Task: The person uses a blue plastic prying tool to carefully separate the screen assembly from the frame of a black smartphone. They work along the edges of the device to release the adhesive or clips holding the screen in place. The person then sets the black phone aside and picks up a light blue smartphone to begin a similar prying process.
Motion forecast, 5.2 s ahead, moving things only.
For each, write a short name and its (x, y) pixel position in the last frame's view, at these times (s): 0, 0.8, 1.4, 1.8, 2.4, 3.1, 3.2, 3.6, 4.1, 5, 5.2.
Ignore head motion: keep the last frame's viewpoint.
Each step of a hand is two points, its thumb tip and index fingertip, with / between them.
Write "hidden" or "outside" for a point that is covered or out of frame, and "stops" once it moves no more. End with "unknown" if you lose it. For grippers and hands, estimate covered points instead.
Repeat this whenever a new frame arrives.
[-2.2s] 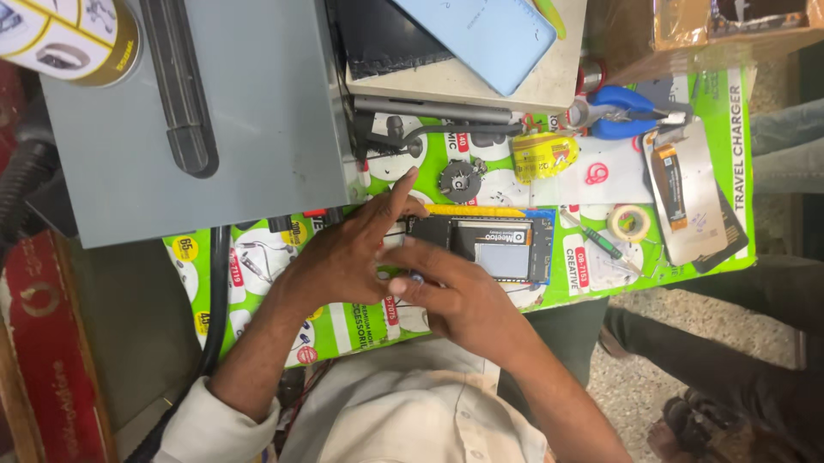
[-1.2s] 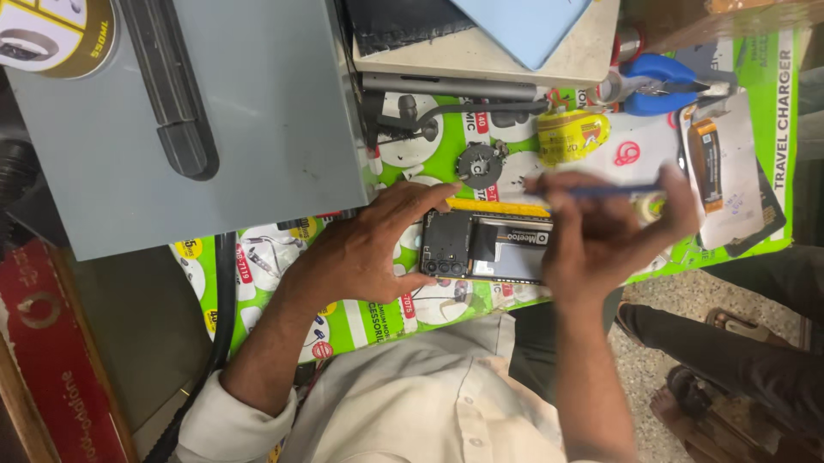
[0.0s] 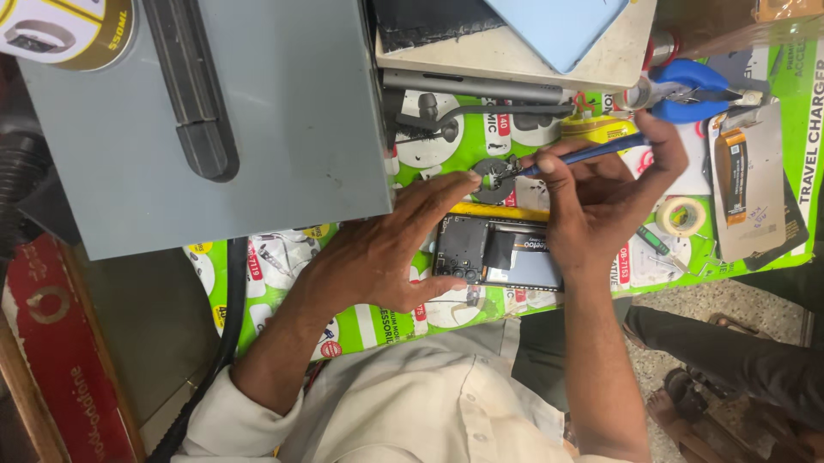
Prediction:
blue precision screwdriver: (579, 156) (577, 157) (572, 151) (566, 158) (604, 143) (593, 153) (599, 153) (635, 123) (567, 139) (551, 174) (555, 154)
left hand: (459, 291)/(468, 180) (465, 281)/(473, 173) (465, 280)/(473, 170) (464, 280)/(472, 172) (463, 280)/(474, 169) (476, 272)/(471, 169) (477, 272)/(473, 168) (477, 271)/(481, 174) (477, 269)/(479, 169) (454, 299)/(487, 181) (452, 296)/(488, 197)
right hand: (544, 157)/(629, 133) (540, 159)/(618, 140) (533, 156)/(605, 132) (524, 159)/(592, 150) (576, 146)/(664, 113) (559, 146)/(640, 137) (563, 147)/(646, 136) (575, 142)/(578, 128) (511, 188)/(515, 153) (521, 197)/(515, 169) (519, 185)/(520, 167)

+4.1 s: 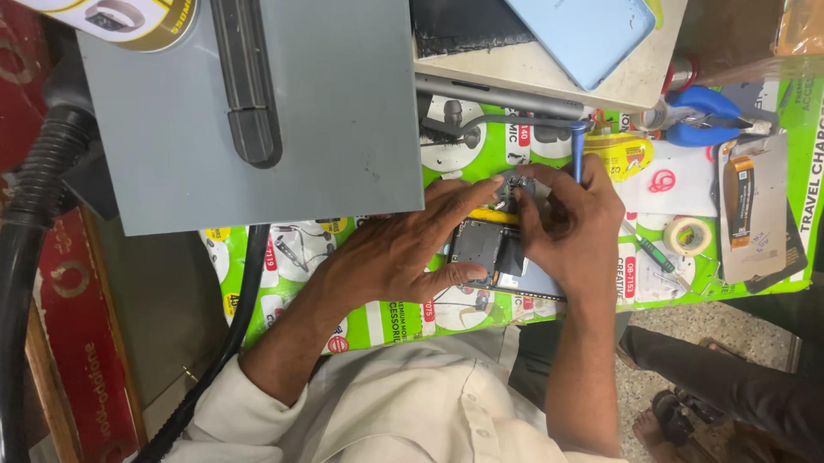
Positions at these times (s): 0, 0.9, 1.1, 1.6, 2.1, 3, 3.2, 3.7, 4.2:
blue precision screwdriver: (578, 157) (561, 189) (566, 170) (658, 178) (744, 251) (646, 283) (565, 270) (505, 258) (628, 255)
left hand: (485, 276)/(492, 180) (458, 304)/(499, 192) (456, 301)/(499, 208) (458, 300)/(485, 221) (458, 296)/(486, 216) (462, 285)/(485, 215) (459, 289)/(488, 212) stops
right hand: (520, 200)/(527, 166) (530, 210)/(526, 182) (529, 198)/(531, 181) (589, 203)/(597, 193) (672, 257)/(673, 262) (580, 287)/(584, 283) (524, 285)/(523, 275) (498, 284)/(476, 261) (569, 270)/(605, 215)

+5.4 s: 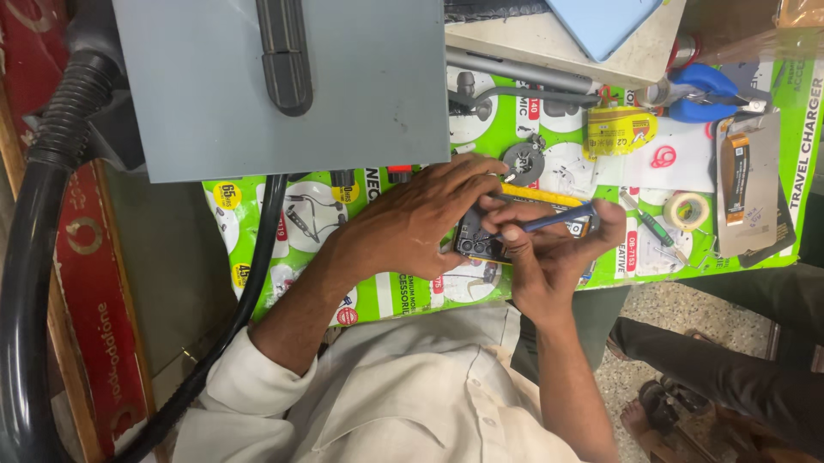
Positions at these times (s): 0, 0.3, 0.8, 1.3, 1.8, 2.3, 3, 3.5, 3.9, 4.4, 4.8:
blue precision screwdriver: (547, 220) (544, 213) (537, 210) (538, 211) (542, 230) (513, 257) (521, 257) (507, 254) (495, 260) (502, 255) (503, 255)
right hand: (507, 224)/(581, 202) (514, 221)/(587, 187) (505, 221)/(574, 185) (506, 220)/(573, 189) (506, 233)/(576, 215) (491, 251)/(509, 249) (488, 268)/(536, 257) (480, 262)/(509, 258) (493, 263)/(490, 254) (474, 258)/(517, 247) (488, 259)/(501, 240)

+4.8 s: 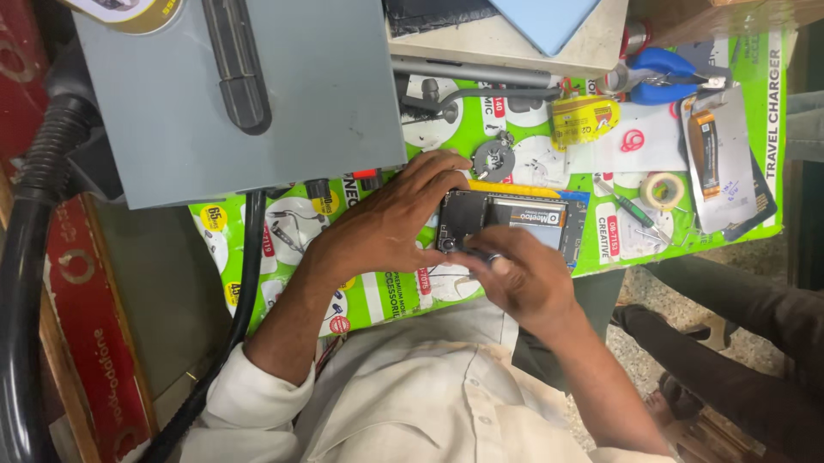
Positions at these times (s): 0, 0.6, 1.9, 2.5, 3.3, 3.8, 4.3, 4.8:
blue precision screwdriver: (480, 256) (496, 230) (478, 248) (598, 202) (627, 170) (627, 170) (646, 163) (636, 124)
left hand: (445, 264)/(464, 189) (445, 264)/(464, 189) (444, 262)/(464, 187) (450, 263)/(476, 193) (478, 261)/(484, 249) (482, 263)/(457, 232) (448, 236)/(451, 219) (464, 215)/(463, 162)
right hand: (467, 261)/(476, 241) (509, 233)/(509, 220) (473, 258)/(504, 246) (586, 197)/(653, 174) (627, 164)/(662, 145) (628, 163)/(659, 145) (649, 158)/(677, 139) (613, 99)/(620, 83)

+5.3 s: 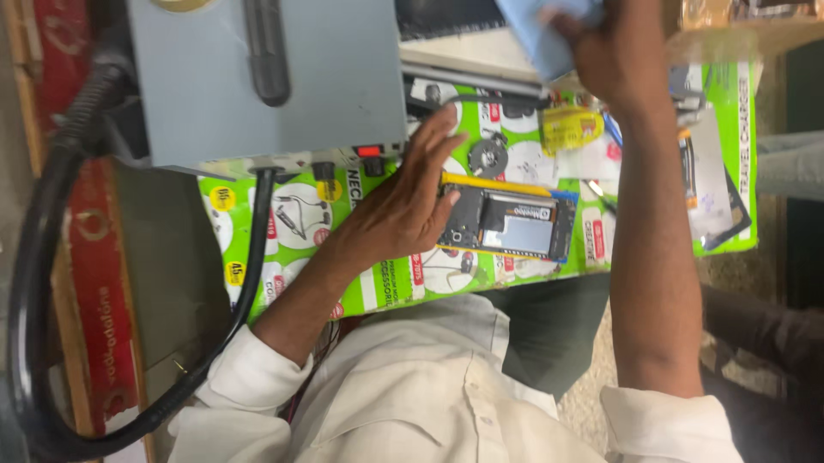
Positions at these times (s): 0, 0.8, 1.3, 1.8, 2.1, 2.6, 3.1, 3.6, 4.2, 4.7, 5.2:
light blue phone back cover: (547, 28) (521, 210) (520, 206) (515, 207) (514, 207) (515, 205) (515, 205) (515, 200) stops
left hand: (462, 194)/(463, 130) (479, 236)/(497, 201) (481, 236)/(497, 204) (475, 248)/(488, 211) (474, 247)/(486, 209) (473, 246)/(485, 210) (470, 245)/(484, 209) (473, 239)/(483, 203) (468, 231)/(477, 186) stops
right hand: (553, 22)/outside (541, 242)/(543, 213) (512, 246)/(516, 237) (497, 259)/(497, 251) (503, 263)/(494, 246) (506, 279)/(488, 254) (508, 261)/(495, 240) (497, 250)/(501, 239) (506, 266)/(492, 244) (501, 266)/(491, 242) (487, 265)/(487, 240)

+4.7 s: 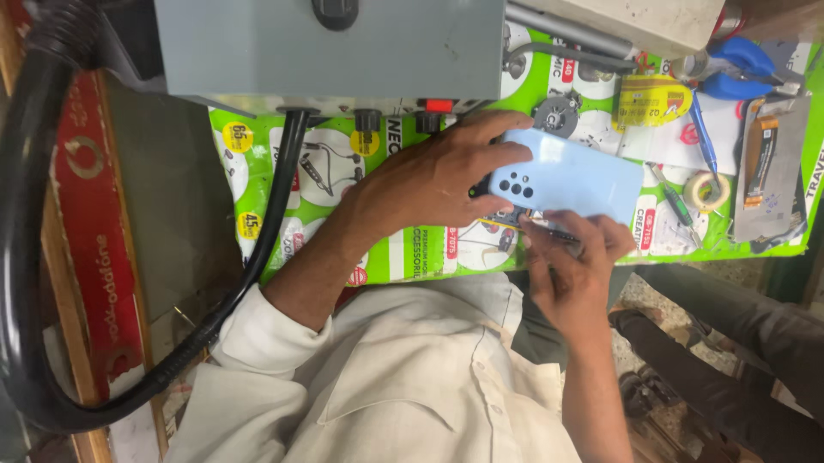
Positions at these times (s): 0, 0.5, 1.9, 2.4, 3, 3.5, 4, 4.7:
left hand: (506, 213)/(527, 158) (499, 212)/(520, 160) (493, 218)/(514, 168) (493, 221)/(511, 171) (494, 222)/(511, 170) (495, 220)/(513, 169) (503, 237)/(506, 230) (500, 243)/(501, 238)
right hand: (530, 250)/(525, 224) (516, 248)/(522, 221) (502, 267)/(512, 230) (538, 274)/(519, 232) (536, 281)/(521, 232) (530, 283)/(522, 233) (534, 283)/(520, 234) (535, 291)/(524, 240)

